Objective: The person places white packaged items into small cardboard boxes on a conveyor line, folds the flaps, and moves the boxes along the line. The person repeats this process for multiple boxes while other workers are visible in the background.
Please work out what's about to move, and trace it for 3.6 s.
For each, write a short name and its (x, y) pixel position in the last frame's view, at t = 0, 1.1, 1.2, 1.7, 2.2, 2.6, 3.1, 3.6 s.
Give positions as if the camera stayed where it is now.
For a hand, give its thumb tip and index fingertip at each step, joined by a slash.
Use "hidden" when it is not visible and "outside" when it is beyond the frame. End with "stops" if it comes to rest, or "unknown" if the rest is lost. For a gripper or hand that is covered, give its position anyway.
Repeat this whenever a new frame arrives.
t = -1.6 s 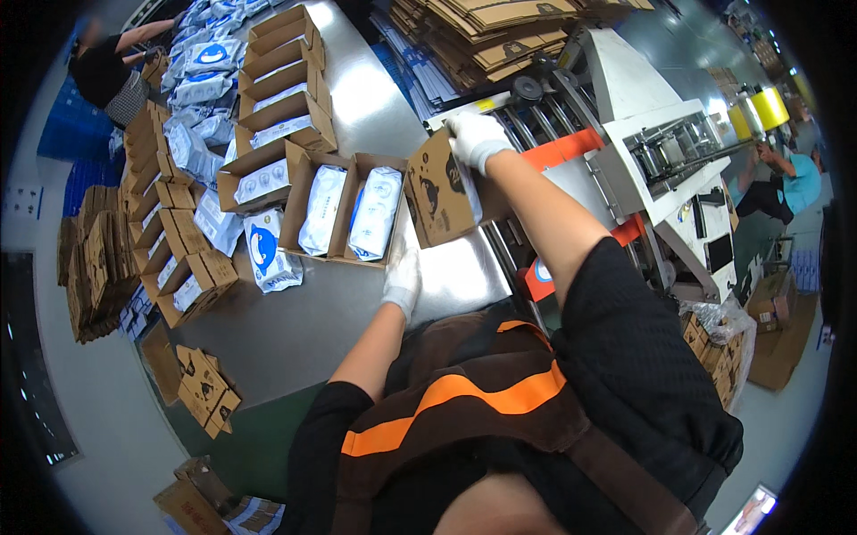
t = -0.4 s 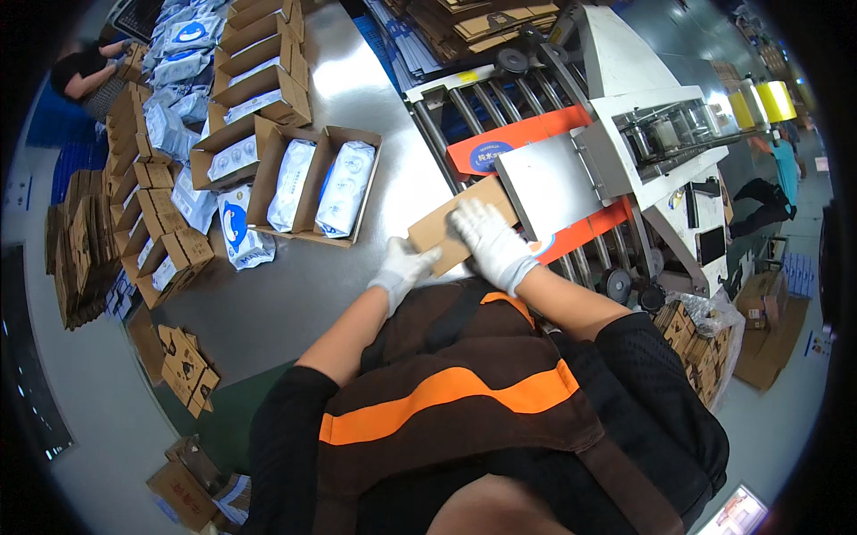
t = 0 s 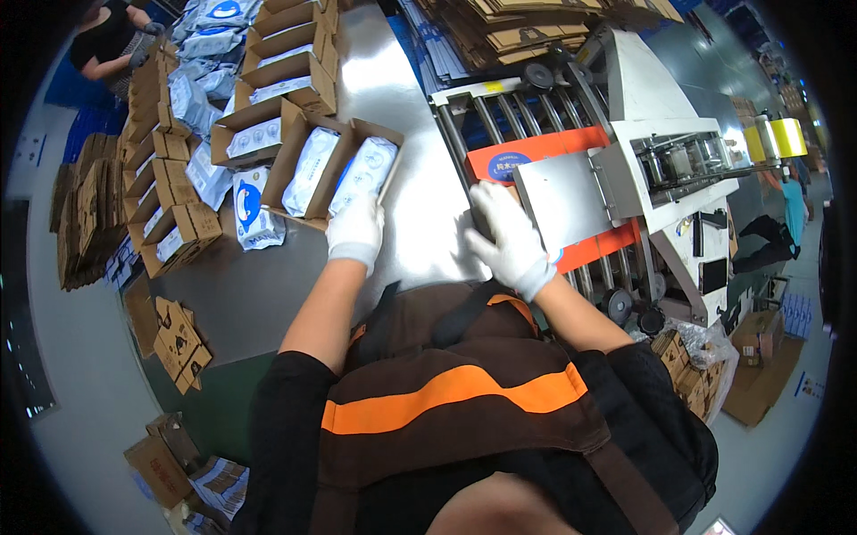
small cardboard box of wipes: (363, 175) (476, 227) (483, 224) hidden hidden hidden hidden hidden
small cardboard box of wipes: (305, 171) (305, 171) (305, 171) (358, 213) (370, 230) (481, 215) (519, 209) hidden
small cardboard box of wipes: (252, 136) (252, 136) (252, 136) (252, 136) (252, 136) (252, 136) (244, 134) (367, 219)
left hand: (386, 211)/(375, 199) (463, 243)/(456, 232) (434, 227)/(420, 199) (354, 238)/(327, 213) (368, 231)/(339, 216) (468, 229)/(456, 221) (336, 251)/(330, 235) (366, 249)/(349, 202)
right hand: (472, 238)/(480, 193) (478, 248)/(485, 209) (486, 243)/(495, 212) (399, 236)/(407, 199) (376, 240)/(372, 191) (494, 244)/(491, 200) (278, 148)/(276, 133) (411, 254)/(413, 249)

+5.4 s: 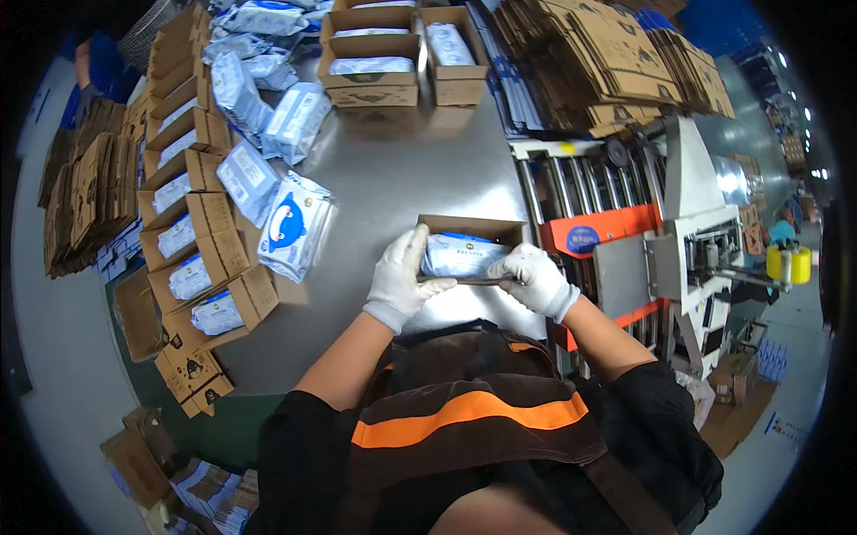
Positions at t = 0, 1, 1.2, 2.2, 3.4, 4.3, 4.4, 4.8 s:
small cardboard box of wipes: (469, 250) (568, 307) (570, 306) hidden hidden hidden hidden hidden
small cardboard box of wipes: (183, 235) (183, 235) (183, 235) (364, 308) (546, 307) (594, 295) (594, 295) hidden
small cardboard box of wipes: (195, 274) (195, 274) (195, 274) (316, 327) (429, 284) (439, 292) (461, 302) (500, 313)
small cardboard box of wipes: (225, 310) (225, 310) (225, 310) (275, 344) (388, 274) stops
left hand: (452, 283)/(430, 239) (527, 317)/(527, 311) (398, 314)/(395, 302) (254, 317)/(261, 306) (520, 325)/(509, 309) (438, 311)/(420, 296) (464, 321)/(455, 307) (474, 348)/(473, 330)
right hand: (501, 285)/(493, 279) (548, 305)/(548, 287) (465, 328)/(463, 304) (326, 349)/(359, 338) (548, 287)/(545, 304) (553, 315)/(550, 296) (541, 297)/(543, 277) (489, 328)/(500, 321)

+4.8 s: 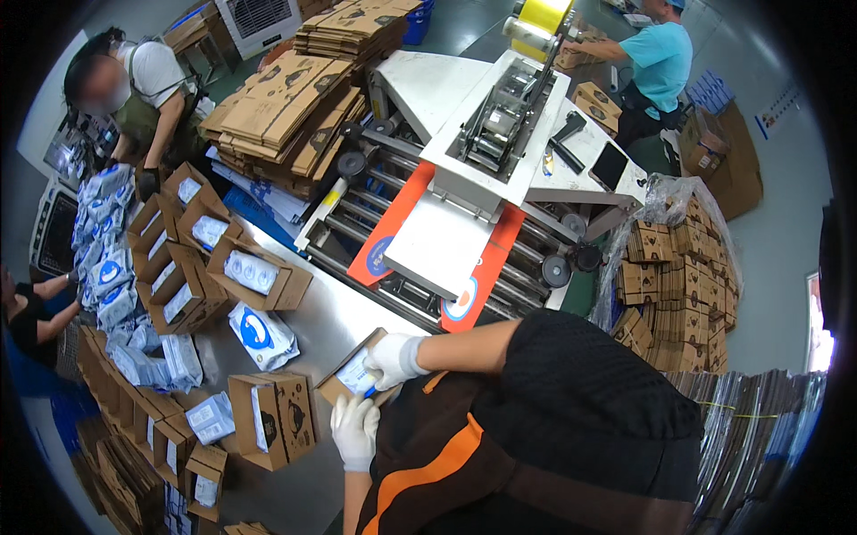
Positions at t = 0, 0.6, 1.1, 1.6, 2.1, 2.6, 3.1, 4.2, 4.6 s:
small cardboard box of wipes: (360, 374) (396, 334) (410, 290) hidden hidden hidden hidden hidden hidden
small cardboard box of wipes: (272, 417) (272, 417) (282, 415) (345, 408) (345, 400) (348, 418) (358, 390) (397, 324) (404, 293)
left hand: (378, 410)/(366, 398) (389, 355)/(363, 360) (300, 421)/(290, 415) (363, 433)/(315, 418) (355, 434)/(341, 422) (342, 426)/(322, 435) (347, 404)/(339, 408) (382, 346)/(389, 343) (379, 354)/(378, 343)
right hand: (376, 386)/(384, 373) (410, 349)/(387, 319) (378, 370)/(371, 359) (365, 408)/(357, 365) (358, 416)/(365, 412) (367, 424)/(339, 399) (371, 396)/(346, 379) (396, 347)/(382, 311) (393, 372)/(378, 366)

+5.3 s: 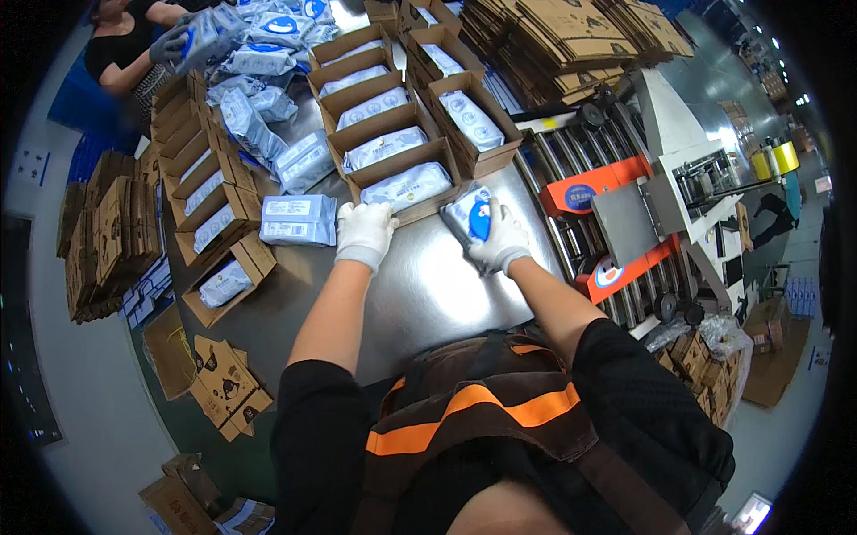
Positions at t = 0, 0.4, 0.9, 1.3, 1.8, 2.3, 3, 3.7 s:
small cardboard box of wipes: (404, 186) (399, 299) (420, 301) (462, 292) (544, 242) hidden hidden hidden
small cardboard box of wipes: (384, 146) (384, 146) (384, 146) (384, 146) (384, 146) (384, 146) (476, 252) (457, 244)
white wipes pack with blue penguin: (471, 218) (399, 198) (321, 162) stops
left hand: (395, 224)/(387, 221) (388, 337)/(385, 333) (406, 336)/(400, 322) (437, 308)/(408, 282) (535, 236)/(527, 225) (454, 216)/(448, 185) (508, 283)/(513, 257) (442, 265)/(426, 218)
right hand: (478, 245)/(499, 199) (412, 210)/(418, 156) (421, 321)/(429, 319) (446, 328)/(451, 289) (547, 247)/(559, 220) (522, 310)/(516, 306) (504, 249)/(510, 250) (471, 239)/(471, 248)

